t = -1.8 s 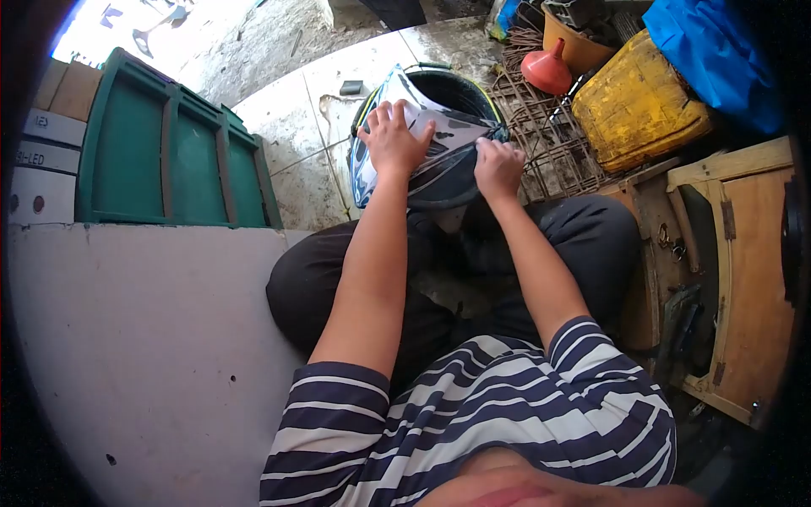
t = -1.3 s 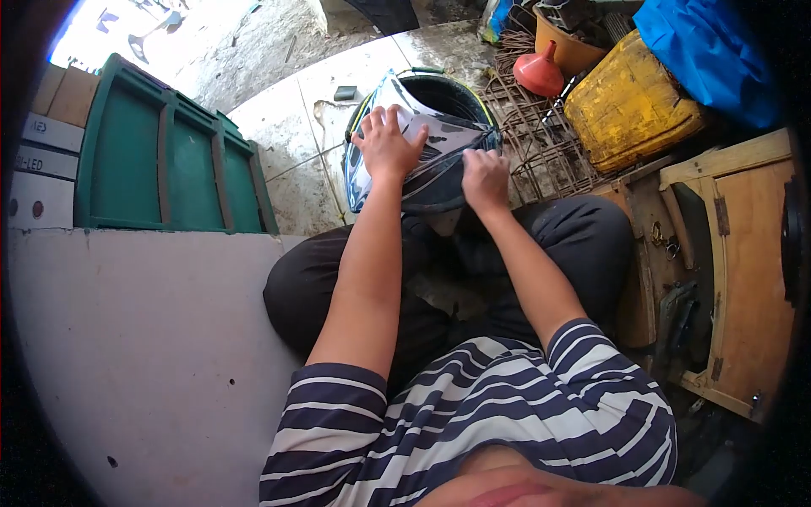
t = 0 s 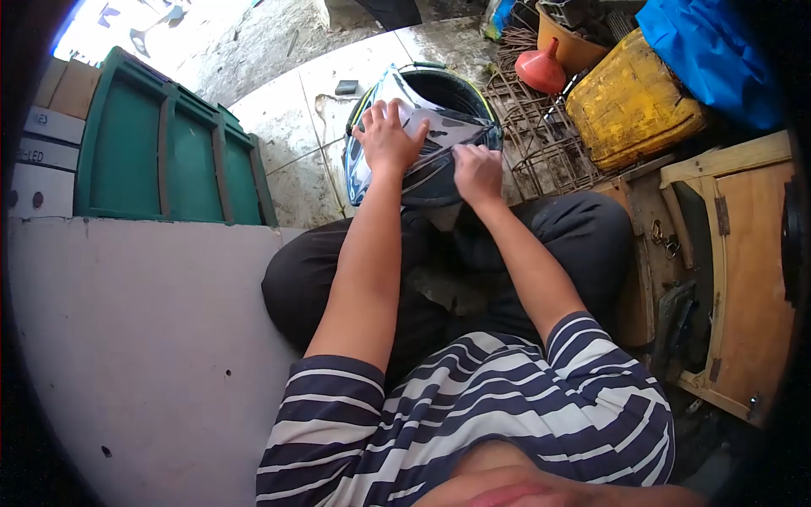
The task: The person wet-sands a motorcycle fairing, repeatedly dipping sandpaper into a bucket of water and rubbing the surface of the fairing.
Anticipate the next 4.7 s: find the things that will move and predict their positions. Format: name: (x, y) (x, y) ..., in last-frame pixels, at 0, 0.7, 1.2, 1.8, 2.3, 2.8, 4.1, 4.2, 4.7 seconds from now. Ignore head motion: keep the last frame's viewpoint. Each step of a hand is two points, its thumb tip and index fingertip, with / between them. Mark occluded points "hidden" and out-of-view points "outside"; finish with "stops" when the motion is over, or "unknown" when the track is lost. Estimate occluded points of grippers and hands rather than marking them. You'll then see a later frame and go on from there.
right hand: (459, 150)/(458, 153) (478, 139)/(476, 142) (461, 153)/(458, 148) (459, 152)/(458, 151) (472, 144)/(469, 143) (467, 147)/(465, 147) (476, 142)/(474, 145) (474, 144)/(473, 147) (463, 149)/(460, 148)

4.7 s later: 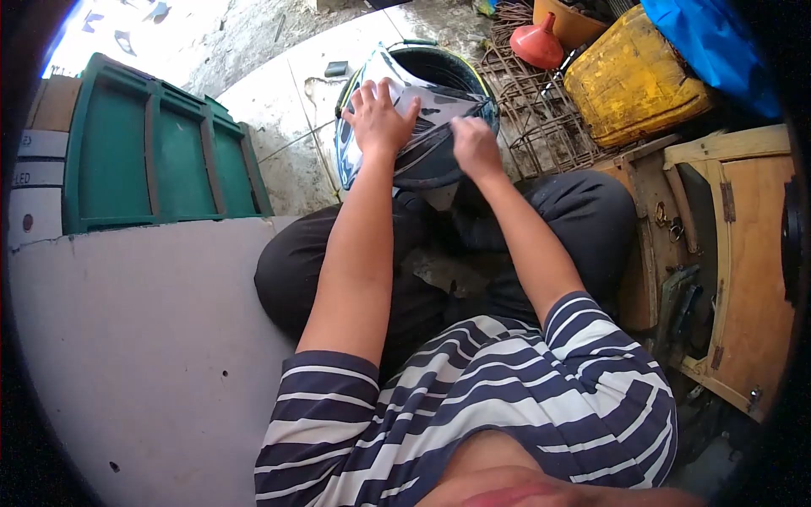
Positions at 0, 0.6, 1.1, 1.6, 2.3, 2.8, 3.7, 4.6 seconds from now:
right hand: (458, 127)/(455, 126) (454, 129)/(451, 129) (457, 128)/(455, 131) (469, 118)/(466, 118) (456, 124)/(455, 124) (467, 120)/(463, 120) (461, 122)/(458, 121) (456, 104)/(460, 90)

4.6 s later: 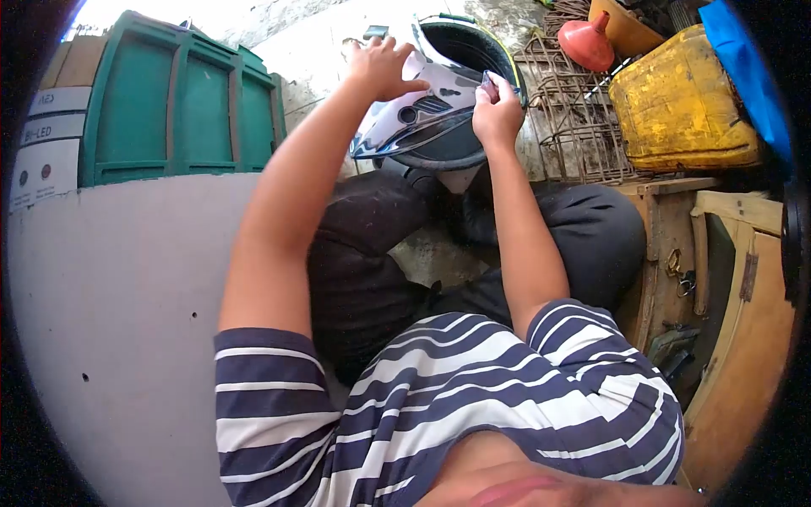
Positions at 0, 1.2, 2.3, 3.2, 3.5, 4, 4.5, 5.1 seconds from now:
white and blue patterned motorcycle fairing: (408, 101) (377, 110) stops
small piece of sandpaper: (489, 90) (475, 103) hidden hidden hidden hidden hidden hidden
left hand: (426, 88)/(408, 48) (406, 88)/(387, 60) (404, 90)/(395, 49) stops
right hand: (480, 89)/(487, 74) (473, 91)/(471, 96) (472, 103)/(467, 108) (467, 93)/(458, 99) (449, 95)/(441, 100) (468, 103)/(463, 111) (471, 103)/(468, 110) (464, 99)/(460, 103)

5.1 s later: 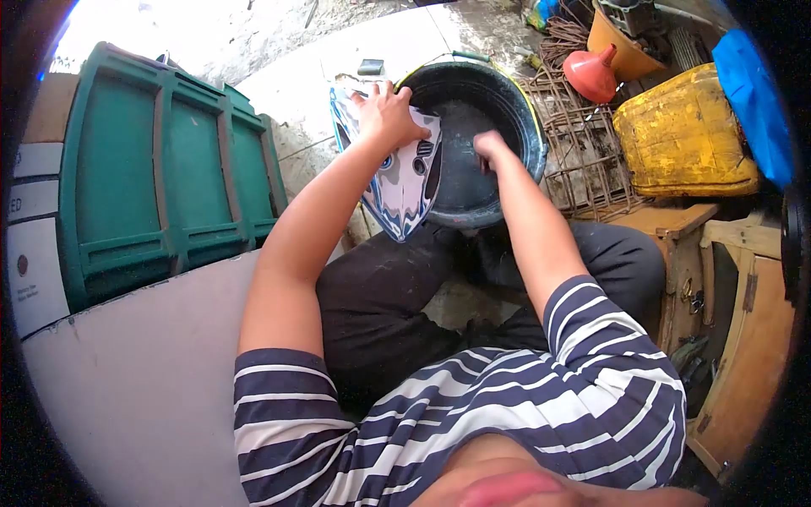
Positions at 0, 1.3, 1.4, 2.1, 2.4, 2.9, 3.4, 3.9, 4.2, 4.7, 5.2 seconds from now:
right hand: (471, 138)/(466, 141) (482, 147)/(478, 151) (471, 142)/(464, 144) (469, 126)/(458, 128) (477, 147)/(476, 149) (476, 162)/(483, 166) (479, 151)/(482, 156) (473, 146)/(478, 153) (463, 133)/(463, 144) (467, 131)/(463, 136) (463, 129)/(450, 132)

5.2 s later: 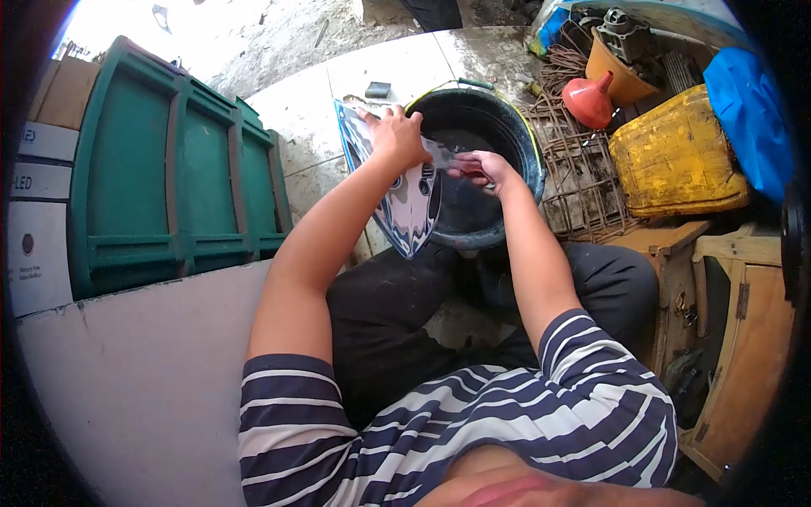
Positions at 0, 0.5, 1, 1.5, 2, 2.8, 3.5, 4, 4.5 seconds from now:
right hand: (466, 154)/(454, 157) (469, 142)/(457, 150) (475, 152)/(467, 160) (484, 152)/(473, 156) (473, 150)/(468, 163) (468, 137)/(453, 154) (473, 161)/(488, 170) (474, 164)/(489, 174) (490, 133)/(486, 144)

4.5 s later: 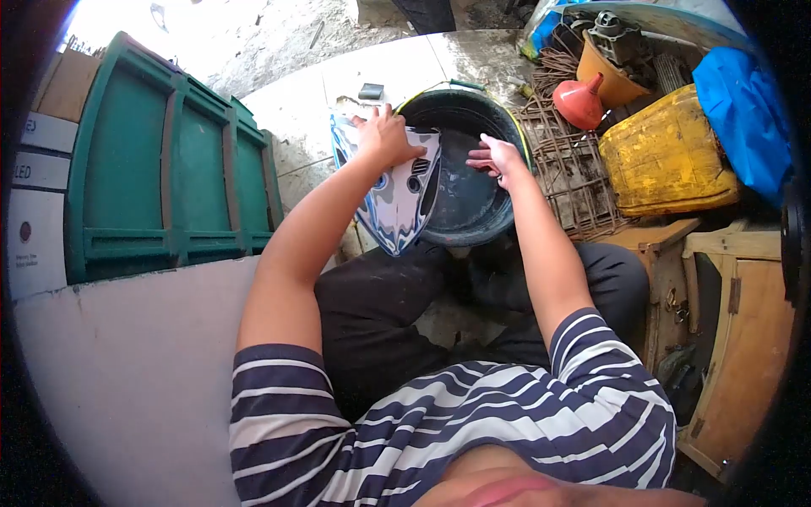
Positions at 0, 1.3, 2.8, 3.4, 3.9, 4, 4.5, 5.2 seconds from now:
white and blue patterned motorcycle fairing: (389, 175) (450, 169) (441, 158) stops
small piece of sandpaper: hidden (504, 144) (522, 148) hidden hidden hidden hidden hidden
left hand: (422, 153)/(396, 126) (473, 150)/(462, 102) (495, 164)/(468, 126) (486, 154)/(454, 117) stops
right hand: (480, 134)/(477, 145) (500, 149)/(499, 137) (514, 146)/(521, 141) (518, 152)/(512, 125) (530, 148)/(520, 120) (521, 153)/(510, 127) (521, 151)/(509, 126) (510, 159)/(500, 141)

